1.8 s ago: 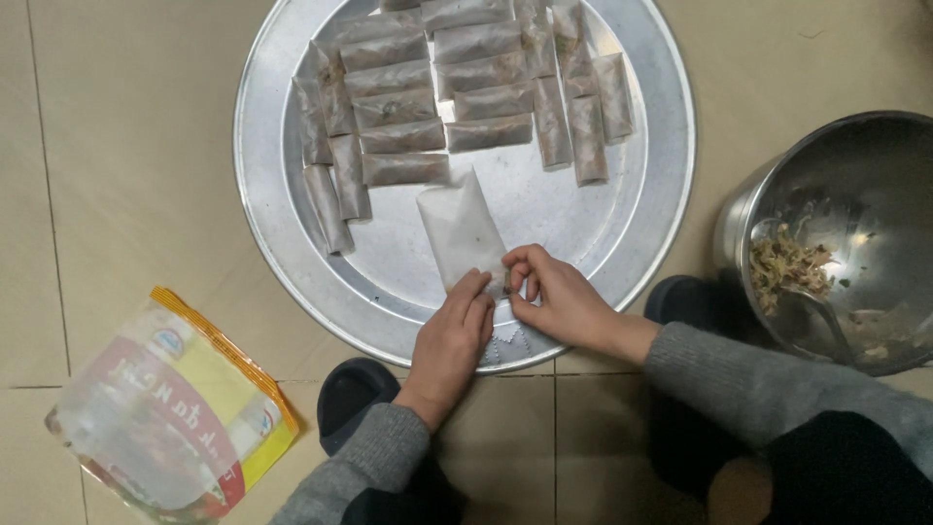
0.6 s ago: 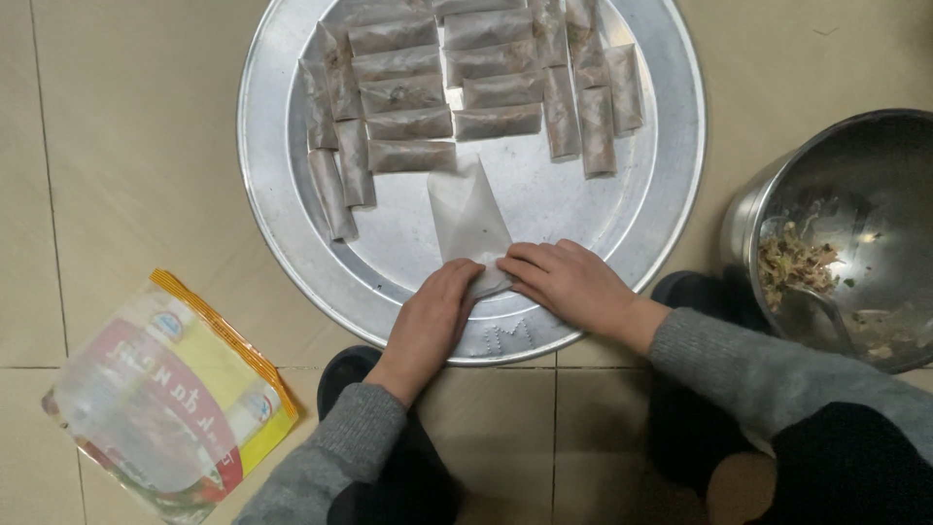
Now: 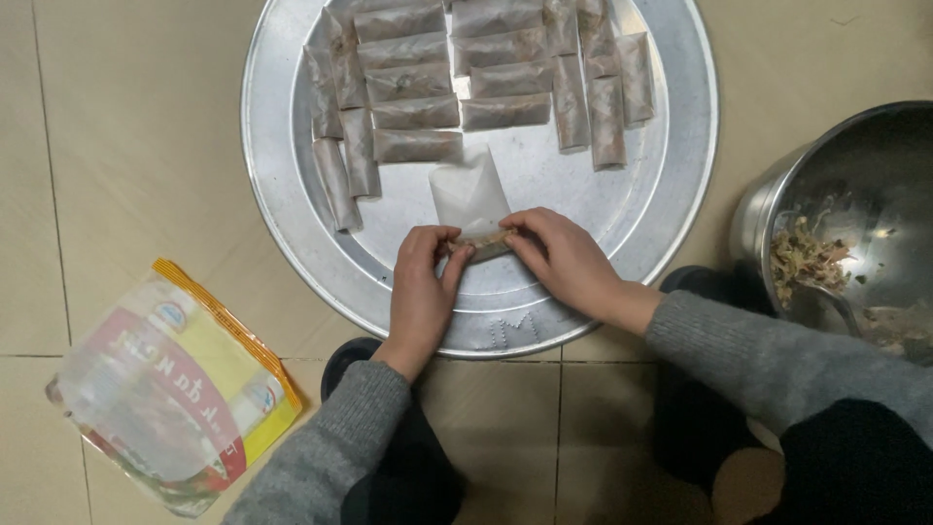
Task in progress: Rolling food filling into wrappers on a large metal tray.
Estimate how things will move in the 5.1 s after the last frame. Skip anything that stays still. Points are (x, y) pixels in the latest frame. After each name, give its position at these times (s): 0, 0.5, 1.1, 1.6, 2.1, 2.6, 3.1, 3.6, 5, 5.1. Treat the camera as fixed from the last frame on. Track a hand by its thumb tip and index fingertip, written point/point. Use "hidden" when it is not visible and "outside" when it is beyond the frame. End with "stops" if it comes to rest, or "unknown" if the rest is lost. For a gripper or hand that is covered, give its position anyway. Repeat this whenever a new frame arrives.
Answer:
rice paper spring roll: (477, 230) (481, 232) (483, 234) (495, 253) (495, 250) (503, 255) (503, 253) (502, 250) (494, 256) (492, 253)
left hand: (472, 250)/(457, 236) (475, 248)/(464, 243) (472, 263)/(468, 236) (479, 284)/(476, 263) (475, 260)/(469, 249) (479, 277)/(483, 251) (479, 271)/(479, 244) (475, 275)/(480, 244) (472, 275)/(480, 249) (471, 268)/(479, 245)
right hand: (511, 243)/(505, 228) (516, 243)/(506, 236) (515, 248)/(502, 228) (526, 271)/(517, 257) (528, 250)/(524, 242) (534, 260)/(524, 251) (520, 272)/(519, 247) (523, 266)/(513, 245) stops

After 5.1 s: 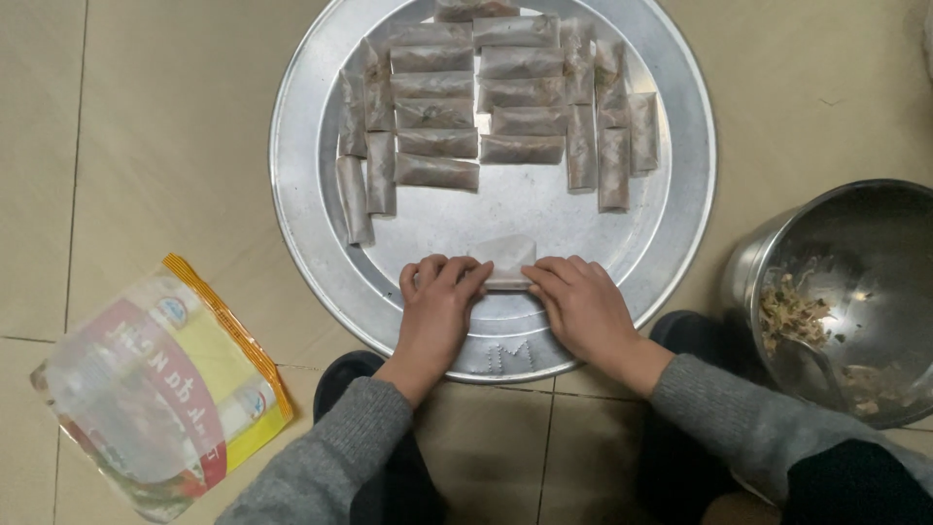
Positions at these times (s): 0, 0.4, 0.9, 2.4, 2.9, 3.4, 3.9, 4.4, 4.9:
rice paper spring roll: (506, 276) (501, 264) (510, 267) (467, 209) (456, 177) (422, 168) stops
translucent rice paper sheet: hidden hidden hidden hidden hidden hidden (168, 357) (116, 369) outside
spare rice paper sheets: (156, 386) (156, 386) (156, 386) (156, 386) (156, 386) (156, 386) (156, 386) (181, 348) (83, 378)
left hand: (484, 290)/(493, 268) (483, 257)/(482, 239) (506, 264)/(497, 241) (465, 219)/(466, 202) (453, 180)/(453, 173) (290, 322)/(254, 305) (277, 346)/(235, 335) (126, 367)/(129, 366) outside
right hand: (531, 285)/(525, 272) (538, 258)/(537, 234) (535, 254)/(536, 242) (560, 277)/(553, 255) (553, 287)/(546, 269) (555, 294)/(548, 279) (556, 294)/(564, 255) (550, 298)/(560, 266) (542, 300)/(543, 273)

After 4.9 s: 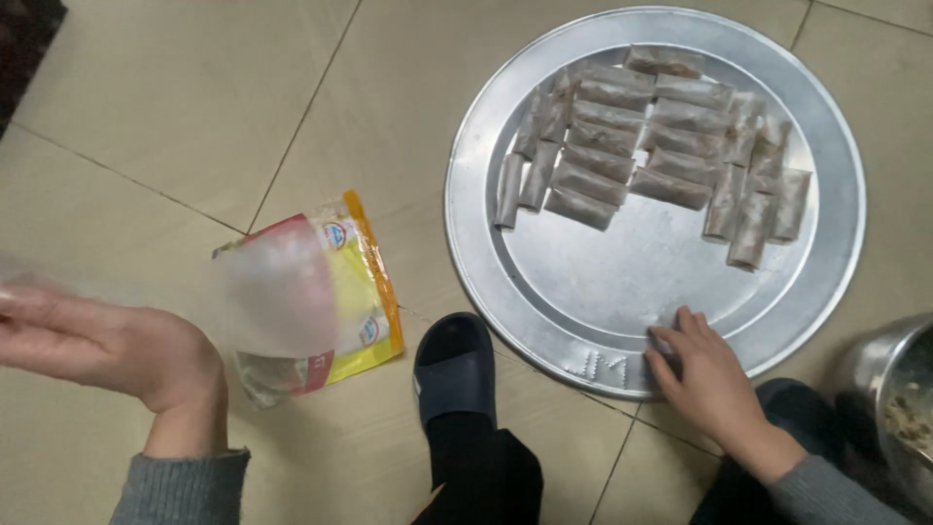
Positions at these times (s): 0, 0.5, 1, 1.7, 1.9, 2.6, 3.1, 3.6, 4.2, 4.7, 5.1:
translucent rice paper sheet: (73, 292) (336, 208) (626, 270) (661, 264) (697, 244) (660, 253) (648, 250) (637, 241) (647, 242) (643, 236) (634, 234)
spare rice paper sheets: (284, 292) (375, 274) (441, 248) (479, 236) (457, 231) (342, 267) stops
left hand: (23, 311)/outside (396, 226)/(396, 226) (521, 276)/(519, 249) (429, 241)/(423, 249) (386, 225)/(385, 224) (362, 312)/(296, 300) (600, 326)/(616, 288) (638, 345)/(621, 295) (602, 329)/(595, 290) (617, 327)/(628, 296) (619, 350)/(624, 300)
right hand: (654, 359)/(660, 334) (627, 350)/(615, 325) (675, 301)/(658, 279) (705, 304)/(691, 285) (747, 283)/(746, 258) (619, 217)/(594, 194) (630, 342)/(620, 296) (645, 327)/(634, 293) (658, 322)/(663, 286) (683, 314)/(672, 278) (857, 372)/(858, 345)

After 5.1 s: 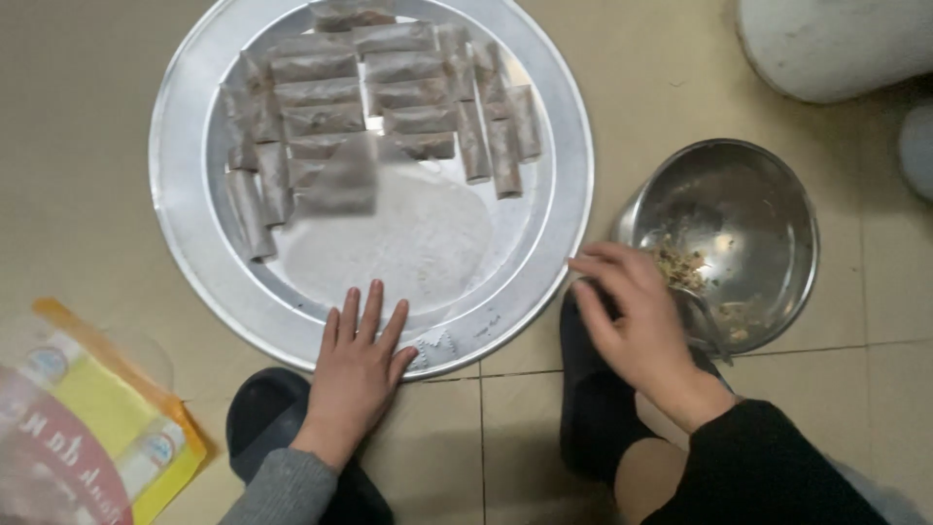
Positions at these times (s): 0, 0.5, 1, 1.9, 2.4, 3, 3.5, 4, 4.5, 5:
metal spoon: (700, 309) (706, 305) (769, 267) (681, 266) (695, 252) (540, 235) (434, 275) (500, 237) (787, 272) (694, 239)
portion of minced filling: hidden hidden hidden hidden (658, 236) (503, 233) (412, 288) (399, 288) stops
right hand: (577, 293)/(570, 269) (719, 362)/(709, 327) (818, 286)/(808, 275) (734, 276)/(710, 271) (764, 271)/(736, 263) (628, 236)/(597, 237) (484, 300)/(459, 286) (566, 257)/(546, 239) (838, 262)/(830, 266) (755, 250)/(729, 252)

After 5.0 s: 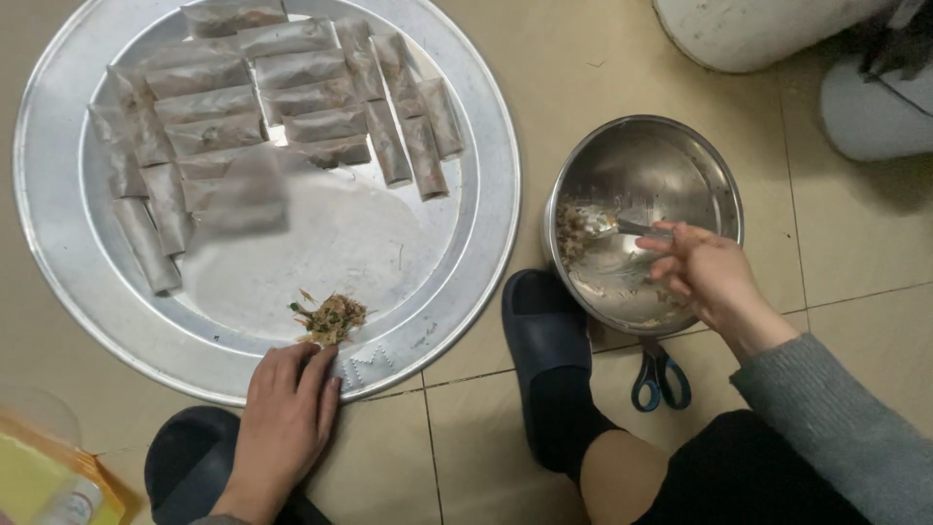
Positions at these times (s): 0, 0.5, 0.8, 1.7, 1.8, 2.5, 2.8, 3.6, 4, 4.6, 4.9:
metal spoon: (620, 225) (644, 197) (601, 240) (544, 223) (456, 250) (357, 307) (362, 313) (354, 315) (358, 301) (357, 302) (359, 289)
left hand: (337, 384)/(326, 348) (335, 386)/(326, 351) (336, 385)/(328, 350) (337, 386)/(328, 355) (335, 385)/(328, 355) (373, 353)/(358, 302) (356, 357)/(337, 309) (363, 352)/(334, 299) (371, 356)/(326, 306) (362, 356)/(331, 308) (360, 356)/(320, 307)
right hand: (674, 230)/(652, 234) (692, 203)/(673, 200) (666, 217)/(643, 228) (624, 194)/(595, 210) (533, 227)/(507, 235) (404, 304)/(392, 297) (408, 308)/(399, 299) (403, 314)/(390, 304) (399, 310)/(389, 295) (408, 307)/(394, 289) (410, 302)/(394, 283)

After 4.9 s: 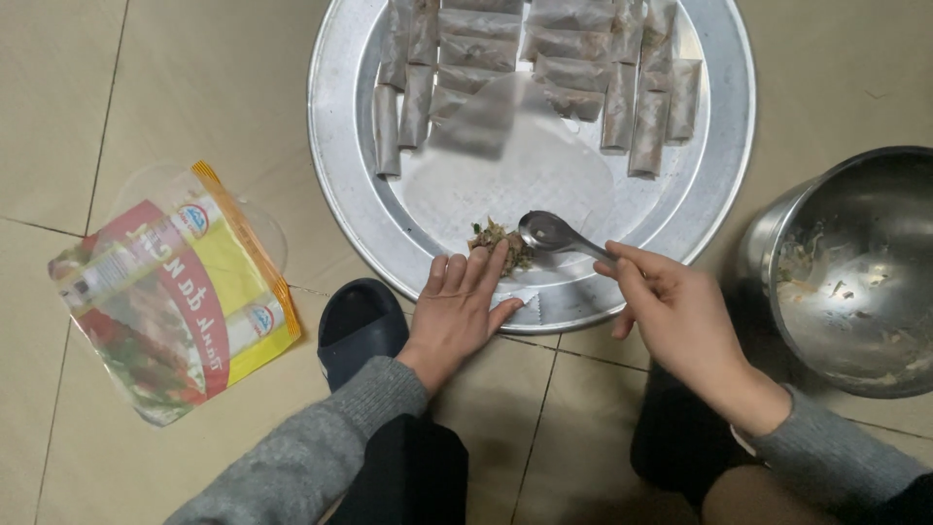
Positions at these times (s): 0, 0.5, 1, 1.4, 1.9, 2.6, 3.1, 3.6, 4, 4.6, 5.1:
metal spoon: (569, 239) (564, 229) (544, 272) (544, 268) (537, 281) (568, 237) (542, 247) (550, 268) (578, 242) (848, 297) (809, 305)
left hand: (520, 302)/(502, 243) (514, 298)/(501, 240) (504, 299)/(534, 251) (479, 294)/(511, 237) (486, 288)/(540, 249) (483, 301)/(486, 222) (478, 309)/(494, 245) (476, 305)/(520, 244) (470, 307)/(500, 240) (445, 320)/(488, 273) (484, 328)/(502, 288)
right hand: (621, 269)/(602, 246) (616, 281)/(597, 247) (596, 316)/(566, 301) (599, 316)/(575, 307) (591, 325)/(561, 311) (625, 288)/(610, 262) (600, 290)/(582, 267) (608, 313)/(580, 299) (647, 307)/(629, 283) (904, 351)/(902, 333) (703, 359)/(703, 328)

